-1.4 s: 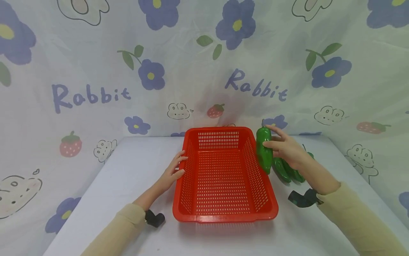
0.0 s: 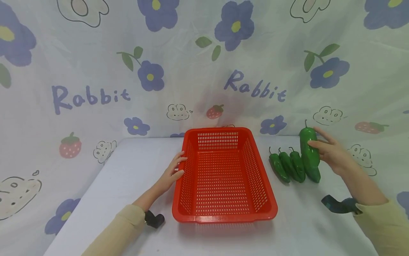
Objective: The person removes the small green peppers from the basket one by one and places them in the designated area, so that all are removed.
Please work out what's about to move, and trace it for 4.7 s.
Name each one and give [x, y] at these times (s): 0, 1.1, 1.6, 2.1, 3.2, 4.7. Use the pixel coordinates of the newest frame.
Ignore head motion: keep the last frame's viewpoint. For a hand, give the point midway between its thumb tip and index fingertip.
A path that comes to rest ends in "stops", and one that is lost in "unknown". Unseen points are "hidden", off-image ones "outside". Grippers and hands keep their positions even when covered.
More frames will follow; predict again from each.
small green pepper: [309, 150] [328, 156] [330, 159] [327, 161] [324, 165] [322, 166]
right hand: [308, 134] [327, 141] [328, 145] [324, 149] [321, 158] [322, 160]

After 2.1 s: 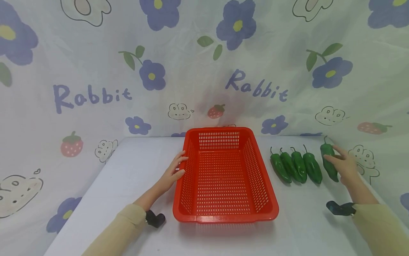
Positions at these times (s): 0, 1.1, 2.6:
right hand: [326, 149] [323, 158] [324, 161]

